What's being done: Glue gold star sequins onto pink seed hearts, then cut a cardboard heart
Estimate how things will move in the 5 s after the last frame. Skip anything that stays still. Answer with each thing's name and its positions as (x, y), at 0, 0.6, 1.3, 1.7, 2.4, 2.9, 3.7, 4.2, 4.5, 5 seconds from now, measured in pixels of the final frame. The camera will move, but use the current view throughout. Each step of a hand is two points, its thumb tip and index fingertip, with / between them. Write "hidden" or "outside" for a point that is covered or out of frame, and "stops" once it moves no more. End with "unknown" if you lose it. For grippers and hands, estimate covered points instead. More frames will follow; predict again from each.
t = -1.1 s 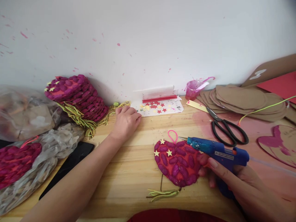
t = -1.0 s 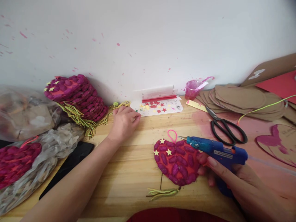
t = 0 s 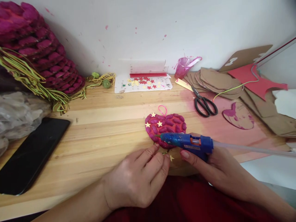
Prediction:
blue hot glue gun: (190, 142) (186, 141) (186, 141) (186, 140) (186, 140) (186, 140) (206, 121) (205, 122) stops
gold star sequin: (171, 158) (168, 155) (167, 154) (167, 154) (167, 154) (167, 154) (156, 142) (154, 134) stops
left hand: (163, 173)/(170, 160) (162, 168)/(167, 155) (161, 167)/(166, 154) (162, 167)/(165, 155) (160, 167)/(165, 155) (160, 166)/(164, 155) (147, 151)/(153, 144) (146, 144)/(153, 137) (148, 144)/(154, 138) (149, 145)/(153, 141)
right hand: (182, 155)/(171, 137) (179, 154)/(167, 137) (179, 153)/(169, 140) (180, 154)/(170, 141) (180, 154)/(168, 141) (180, 154)/(172, 147) (199, 127)/(192, 136) (198, 129)/(190, 136) stops

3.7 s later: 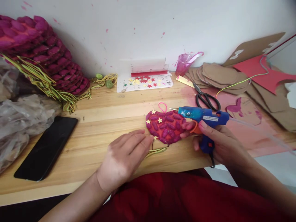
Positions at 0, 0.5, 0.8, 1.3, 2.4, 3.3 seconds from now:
gold star sequin: (155, 138) (154, 131) (154, 131) stops
left hand: (147, 146)/(153, 139) (146, 140)/(153, 133) (148, 140)/(154, 134) (149, 140)/(153, 137) (148, 141)/(156, 137) (144, 138)/(154, 136)

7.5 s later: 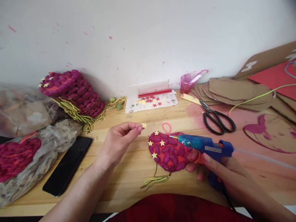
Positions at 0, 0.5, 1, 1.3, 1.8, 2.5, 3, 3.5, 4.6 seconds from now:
blue hot glue gun: (207, 146) (206, 160) (202, 167) (205, 169) (206, 170) (203, 170) (202, 170) (201, 168) (210, 150)
gold star sequin: (144, 125) (174, 176) (175, 182) (174, 181) (174, 182) (173, 181) (173, 181) (174, 180) (166, 158)
left hand: (143, 128)/(141, 127) (161, 179)/(169, 175) (165, 193)/(173, 182) (164, 194)/(172, 182) (164, 194)/(172, 183) (164, 192)/(172, 182) (163, 192)/(171, 182) (165, 188)/(171, 180) (161, 168)/(165, 161)
right hand: (200, 154)/(193, 167) (198, 169)/(197, 181) (195, 180)/(184, 164) (197, 181)/(190, 174) (198, 182)/(196, 181) (196, 183)/(190, 176) (195, 183)/(191, 176) (197, 183)/(205, 192) (201, 159)/(193, 160)

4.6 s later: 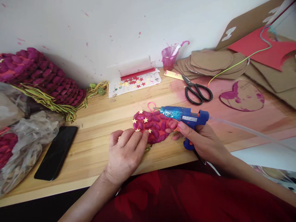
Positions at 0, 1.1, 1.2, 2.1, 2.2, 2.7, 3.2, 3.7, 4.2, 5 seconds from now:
left hand: (145, 139)/(149, 133) (143, 144)/(150, 133) (144, 145)/(150, 133) (146, 145)/(150, 133) (144, 146)/(149, 133) (143, 130)/(153, 128) stops

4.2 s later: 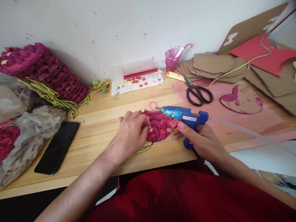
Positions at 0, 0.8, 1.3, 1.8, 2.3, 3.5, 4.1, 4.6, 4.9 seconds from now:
blue hot glue gun: (185, 115) (185, 116) (185, 115) (184, 115) (184, 115) (184, 115) (193, 113) (195, 114) (196, 115)
pink seed heart with tassel: (155, 125) (155, 125) (155, 125) (155, 125) (155, 125) (155, 125) (155, 125) (154, 132) (151, 147)
left hand: (147, 126)/(148, 128) (146, 127)/(147, 129) (137, 140)/(150, 132) (141, 144)/(151, 131) (142, 146)/(150, 130) (143, 144)/(150, 130) (139, 158)/(143, 152) (139, 158)/(143, 161) (136, 173)/(134, 164)
right hand: (177, 122)/(173, 128) (177, 122)/(173, 129) (177, 123)/(173, 128) (176, 123)/(172, 127) (176, 123)/(172, 127) (177, 123)/(172, 126) (185, 120)/(178, 123) stops

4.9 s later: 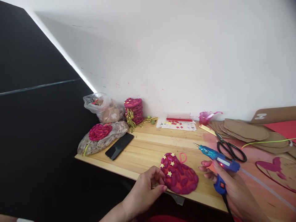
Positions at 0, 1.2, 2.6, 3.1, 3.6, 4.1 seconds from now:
pink seed heart with tassel: (179, 175) (153, 173) hidden hidden (132, 100) (132, 96)
left hand: (165, 186)/(165, 180) (141, 177)/(145, 190) unknown

